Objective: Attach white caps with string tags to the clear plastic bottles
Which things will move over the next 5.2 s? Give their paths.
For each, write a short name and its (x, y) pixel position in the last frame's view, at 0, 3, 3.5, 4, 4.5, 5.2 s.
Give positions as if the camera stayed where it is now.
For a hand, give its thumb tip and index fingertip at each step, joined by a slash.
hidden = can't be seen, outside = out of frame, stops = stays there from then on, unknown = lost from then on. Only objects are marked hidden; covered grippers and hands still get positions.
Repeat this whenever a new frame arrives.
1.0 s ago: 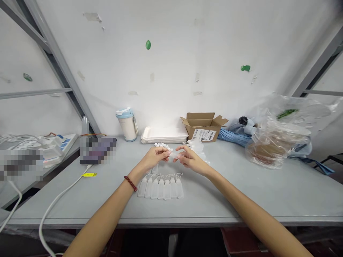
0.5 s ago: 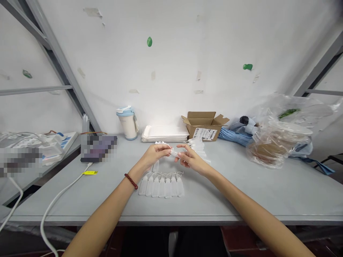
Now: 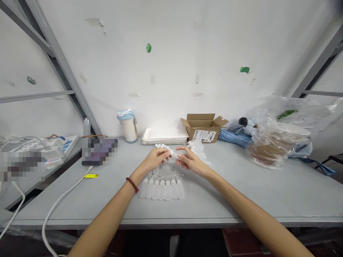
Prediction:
clear plastic bottle with white cap: (177, 154) (173, 153) (174, 153) (182, 167) (182, 165) (179, 161)
left hand: (172, 153)/(172, 157) (170, 150)/(168, 153) (173, 151)/(172, 157) (170, 159)/(175, 165) (170, 159)/(173, 162) (176, 158)/(173, 168)

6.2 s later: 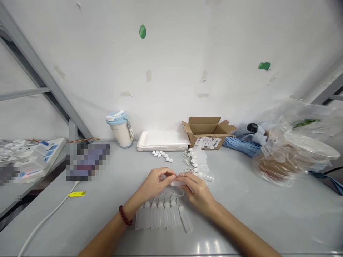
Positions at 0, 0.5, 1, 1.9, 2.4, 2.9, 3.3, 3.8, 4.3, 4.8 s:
clear plastic bottle with white cap: (178, 183) (181, 178) (204, 166) hidden hidden hidden hidden hidden hidden hidden
clear plastic bottle: hidden hidden hidden (153, 184) (154, 182) (170, 174) (175, 176) (177, 174) (178, 172) (177, 170)
small white cap: hidden hidden (170, 159) (153, 164) (150, 163) (150, 161) (167, 165) (169, 167) (169, 167) (167, 172)
left hand: (175, 175)/(178, 178) (170, 170)/(170, 174) (168, 165)/(173, 163) (152, 164)/(156, 165) (148, 163)/(152, 163) (151, 163)/(152, 163) (168, 162)/(171, 165) (170, 165)/(171, 167) (171, 168)/(171, 172) (171, 168)/(164, 179)
right hand: (182, 183)/(175, 180) (185, 179)/(180, 176) (201, 166)/(200, 164) (187, 178)/(185, 176) (155, 184)/(150, 188) (167, 176)/(164, 176) (173, 178)/(167, 179) (175, 168)/(176, 171) (175, 168)/(178, 170) (173, 172)/(174, 169)

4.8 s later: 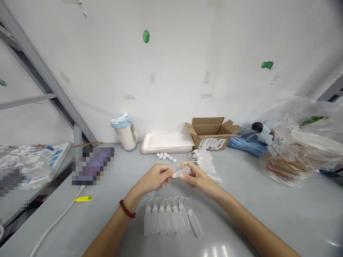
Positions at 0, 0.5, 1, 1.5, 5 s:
left hand: (177, 170)/(170, 182) (182, 175)/(177, 182) (181, 172)/(178, 187) (181, 167)/(178, 184) (160, 159)/(161, 158)

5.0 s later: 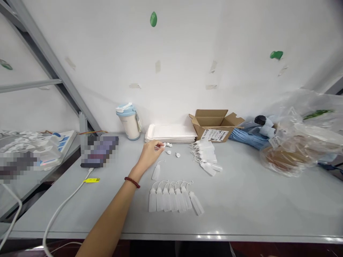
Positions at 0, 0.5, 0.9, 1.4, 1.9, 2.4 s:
clear plastic bottle: (156, 172) (156, 172) (156, 172) (159, 171) (192, 156) (187, 159)
small white cap: (163, 146) (162, 145) (162, 145) (163, 145) (174, 155) (181, 153)
left hand: (164, 147)/(165, 146) (163, 147)/(164, 146) (163, 147)/(163, 145) (163, 147)/(165, 145) (176, 156)/(176, 154) (184, 156)/(184, 153)

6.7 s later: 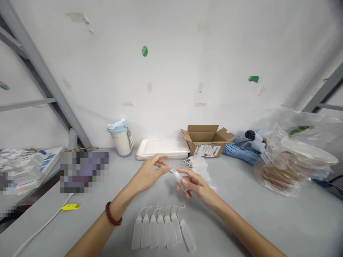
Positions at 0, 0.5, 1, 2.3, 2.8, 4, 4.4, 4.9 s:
clear plastic bottle: (181, 182) (179, 189) (179, 184) (180, 183) (180, 184) (178, 189) (177, 186) (188, 172)
small white cap: (175, 173) (172, 185) (171, 183) (171, 182) (172, 184) (172, 190) (171, 185) (180, 170)
left hand: (171, 170)/(171, 163) (176, 187)/(178, 182) (175, 184)/(175, 185) (172, 178)/(172, 188) (174, 181)/(171, 195) (173, 192)/(162, 199) (172, 180)/(170, 193) (165, 178)/(166, 174)
right hand: (182, 179)/(175, 173) (179, 183)/(178, 183) (177, 187)/(179, 183) (180, 185)/(180, 186) (179, 186)/(184, 192) (179, 183)/(187, 195) (179, 187)/(175, 185) (190, 175)/(186, 170)

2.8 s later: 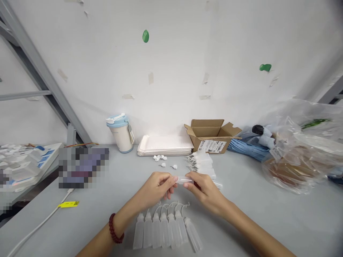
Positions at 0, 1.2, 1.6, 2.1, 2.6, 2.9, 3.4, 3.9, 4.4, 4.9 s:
clear plastic bottle: (185, 181) (183, 185) (182, 182) (194, 167) (210, 172) (208, 177) (208, 177) hidden hidden hidden
clear plastic bottle: (193, 235) (193, 235) (193, 235) (193, 235) (193, 235) (193, 235) (193, 235) (194, 208) (185, 190) (186, 187)
small white cap: (176, 180) (176, 186) (175, 182) (185, 165) hidden hidden hidden hidden hidden hidden
small white cap: (163, 165) (163, 165) (163, 165) (163, 165) (163, 168) (163, 170) (161, 172) (171, 178) (177, 179) (178, 180)
left hand: (178, 177)/(175, 192) (178, 188)/(166, 196) (176, 176)/(174, 190) (168, 174)/(169, 170) (162, 170)/(167, 171) (162, 171)/(167, 171) (164, 173)/(164, 169) (177, 180)/(170, 176) (178, 181)/(181, 175) (179, 182)/(179, 178)
right hand: (184, 182)/(188, 189) (183, 179)/(192, 192) (184, 183)/(179, 181) (196, 171)/(191, 165) (207, 172)/(207, 170) (210, 179)/(210, 177) (198, 219)/(211, 226) (195, 211)/(209, 214) (185, 192)/(192, 199) (185, 191)/(191, 199)

